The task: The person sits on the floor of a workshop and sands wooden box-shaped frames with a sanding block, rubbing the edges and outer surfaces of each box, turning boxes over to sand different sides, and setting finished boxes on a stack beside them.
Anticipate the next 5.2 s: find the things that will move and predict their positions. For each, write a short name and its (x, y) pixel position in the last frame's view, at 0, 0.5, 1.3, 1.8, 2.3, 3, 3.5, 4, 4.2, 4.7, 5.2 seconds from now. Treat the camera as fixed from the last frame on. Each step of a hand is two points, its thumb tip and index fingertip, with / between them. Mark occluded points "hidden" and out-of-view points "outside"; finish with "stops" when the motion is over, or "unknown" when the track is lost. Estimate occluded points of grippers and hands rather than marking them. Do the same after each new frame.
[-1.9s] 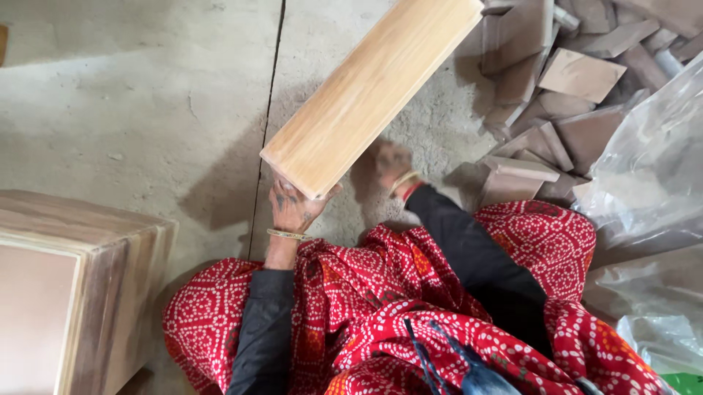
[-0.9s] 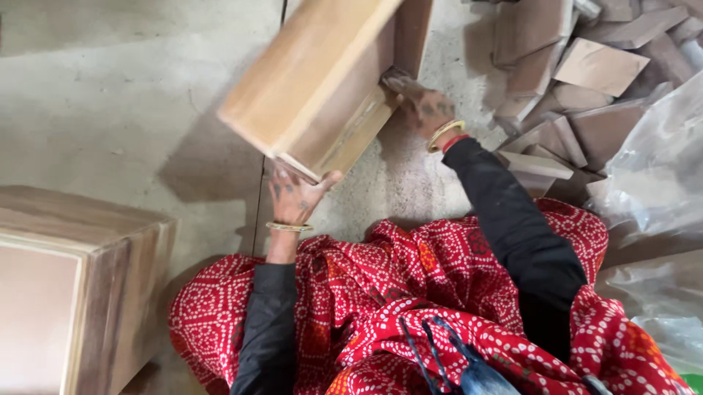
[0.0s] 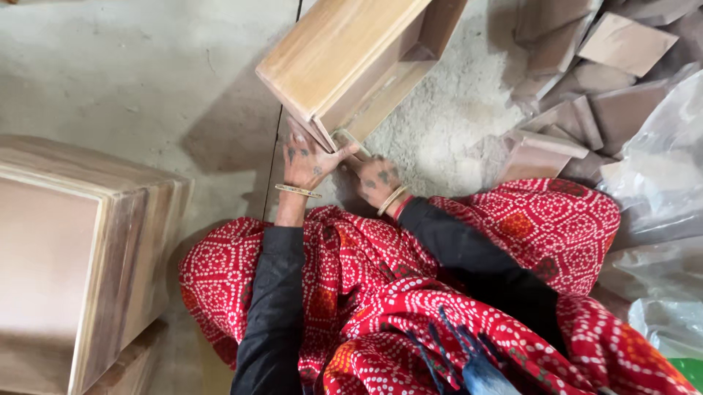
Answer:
square wooden box: (360, 57) (356, 56) (361, 56) (369, 57) (370, 53) (382, 27) (341, 51) (407, 30) (417, 36) (335, 50) (353, 64)
small grey sanding block: (348, 148) (347, 144) (354, 138) (391, 96) (426, 66) (376, 107) (308, 170) (339, 131) (343, 131) (329, 156) (394, 96)
left hand: (357, 147)/(299, 107) (356, 146)/(300, 103) (356, 148)/(308, 110) (355, 152)/(309, 112) (356, 149)/(309, 110) (360, 139)/(310, 97) (316, 114)/(236, 91) (375, 89)/outside (372, 88)/(351, 8) (311, 108)/(262, 73) (346, 142)/(296, 103)
right hand: (366, 163)/(355, 139) (368, 153)/(358, 126) (370, 155)/(359, 133) (392, 120)/(388, 108) (419, 106)/(424, 91) (389, 141)/(381, 125) (298, 178)/(291, 164) (346, 142)/(339, 122) (352, 148)/(345, 128) (340, 169)/(326, 157) (400, 115)/(377, 99)

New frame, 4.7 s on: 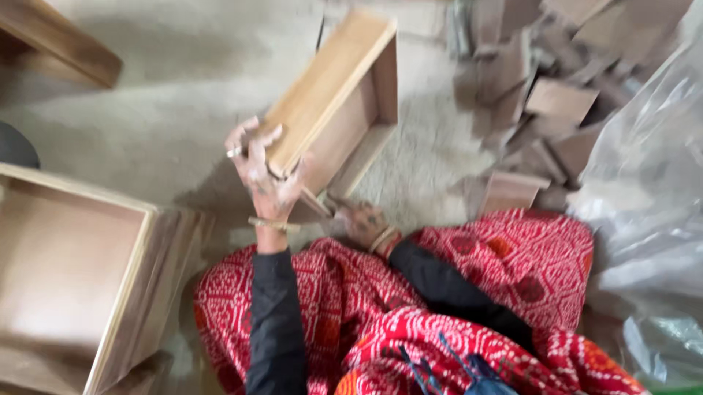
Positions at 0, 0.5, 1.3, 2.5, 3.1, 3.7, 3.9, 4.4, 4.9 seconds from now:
square wooden box: (333, 110) (346, 118) (339, 124) (351, 107) (347, 108) (343, 109) (345, 110) (338, 110) (344, 116)
small grey sanding block: (333, 204) (388, 154) (350, 212) (392, 141) (361, 180) (346, 203) (338, 200) (353, 179) (376, 148)
left hand: (315, 152)/(279, 127) (343, 175)/(303, 146) (339, 170)/(297, 140) (349, 175)/(308, 146) (346, 163)/(306, 139) (330, 168)/(292, 143) (328, 171)/(291, 145) (317, 164)/(280, 141) (330, 178)/(292, 152)
right hand: (343, 216)/(330, 205) (393, 169)/(374, 157) (353, 224)/(354, 220) (386, 148)/(387, 142) (372, 200)/(364, 188) (354, 226)/(338, 210) (338, 230)/(326, 208) (355, 205)/(351, 176) (380, 160)/(380, 153)

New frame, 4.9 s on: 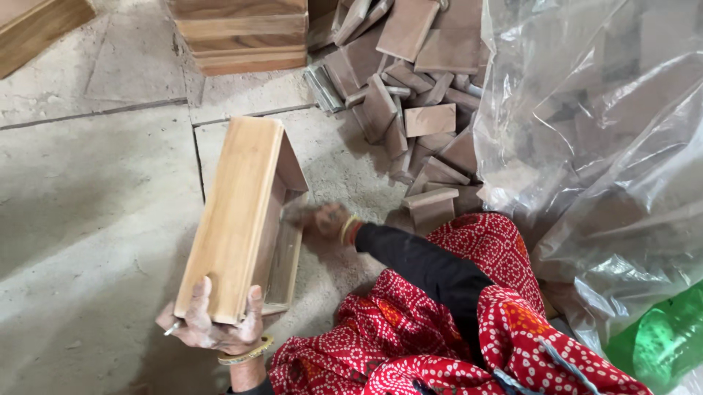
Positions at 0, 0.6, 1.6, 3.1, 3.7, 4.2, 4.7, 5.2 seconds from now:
square wooden box: (242, 217) (248, 220) (228, 226) (253, 201) (251, 199) (264, 206) (257, 199) (236, 203)
small grey sanding block: (297, 216) (277, 286) (246, 337) hidden hidden hidden hidden (342, 240)
left hand: (255, 286)/(201, 280) (286, 280)/(242, 278) (231, 262)/(134, 275) (274, 266)/(234, 229) (270, 258)/(222, 224) (279, 281)/(219, 286) (273, 280)/(225, 282) (257, 260)/(166, 286)
right hand: (305, 226)/(303, 219) (298, 296)/(277, 294) (240, 346)/(226, 335) (299, 304)/(286, 298) (286, 290)/(283, 280) (305, 217)/(304, 215) (304, 292)/(292, 280) (345, 249)/(343, 240)

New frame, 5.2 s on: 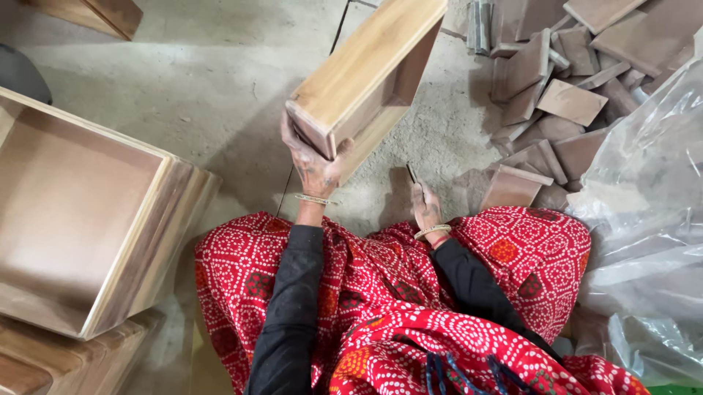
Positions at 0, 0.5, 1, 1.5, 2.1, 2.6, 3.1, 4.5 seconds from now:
square wooden box: (368, 79) (324, 87) (355, 114) (351, 117) (346, 149) (343, 159) (344, 162) (346, 149)
small grey sanding block: (412, 176) (399, 182) (431, 188) (425, 173) (418, 178) (416, 169) (414, 136) (418, 190)
left hand: (352, 138)/(284, 112) (269, 118)/(218, 100) (308, 154)/(292, 164) (306, 151)/(278, 140) (303, 167)/(273, 153) (294, 158)/(274, 155) (295, 162)/(280, 161) (295, 157)/(277, 142)
right hand: (412, 183)/(411, 177) (402, 190)/(400, 178) (432, 180)/(423, 176) (429, 188)/(425, 175) (415, 191)/(418, 181) (413, 179)/(418, 177) (414, 134)/(420, 131) (416, 184)/(424, 185)

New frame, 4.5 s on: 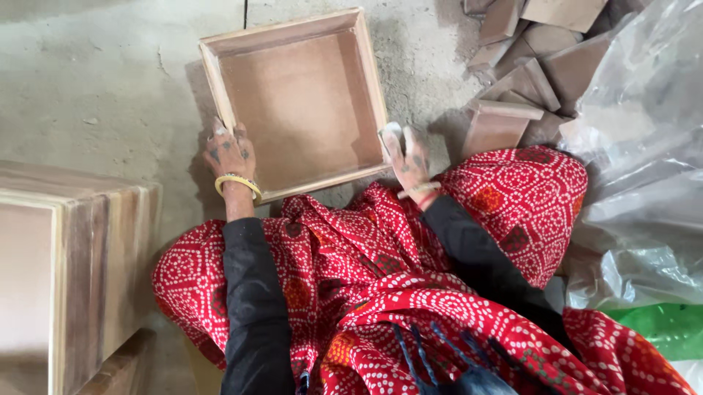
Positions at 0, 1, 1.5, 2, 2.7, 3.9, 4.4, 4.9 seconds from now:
square wooden box: (299, 104) (299, 103) (303, 113) (301, 101) (298, 108) (299, 98) (238, 66) (252, 87)
small grey sanding block: (390, 138) (392, 148) (356, 3) (403, 138) (363, 37) (395, 153) (409, 152) (389, 155)
left hand: (241, 127)/(215, 114) (248, 132)/(217, 111) (247, 146)/(221, 125) (244, 122)/(222, 115) (247, 144)/(221, 127) (244, 104)/(205, 93) (248, 136)/(240, 143) (176, 132)/(184, 129)
right hand: (387, 133)/(396, 130) (392, 141)/(397, 143) outside (400, 123)/(402, 129) (362, 34)/(371, 21) (392, 137)/(395, 132) (413, 124)/(410, 125) (394, 128)/(383, 139)

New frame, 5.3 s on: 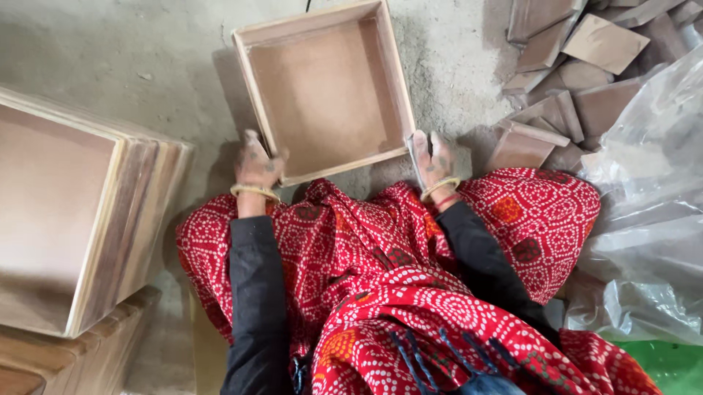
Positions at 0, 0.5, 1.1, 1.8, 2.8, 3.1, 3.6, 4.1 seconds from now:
square wooden box: (325, 90) (323, 103) (327, 109) (326, 108) (314, 68) (316, 68) (322, 97) (322, 100)
small grey sanding block: (415, 154) (401, 90) (383, 5) (385, 0) (418, 155) (387, 142) (403, 130) (408, 114)
left hand: (284, 142)/(260, 123) (267, 102)/(243, 91) (267, 119)/(246, 100) (270, 115)/(247, 99) (314, 131)/(316, 149) (249, 85)/(223, 69) (269, 104)/(250, 104) (268, 114)/(251, 109)
right hand: (414, 130)/(420, 131) (406, 84)/(410, 83) outside outside (428, 127)/(417, 140) (386, 122)/(392, 127) (404, 115)/(411, 124) (409, 96)/(411, 99)

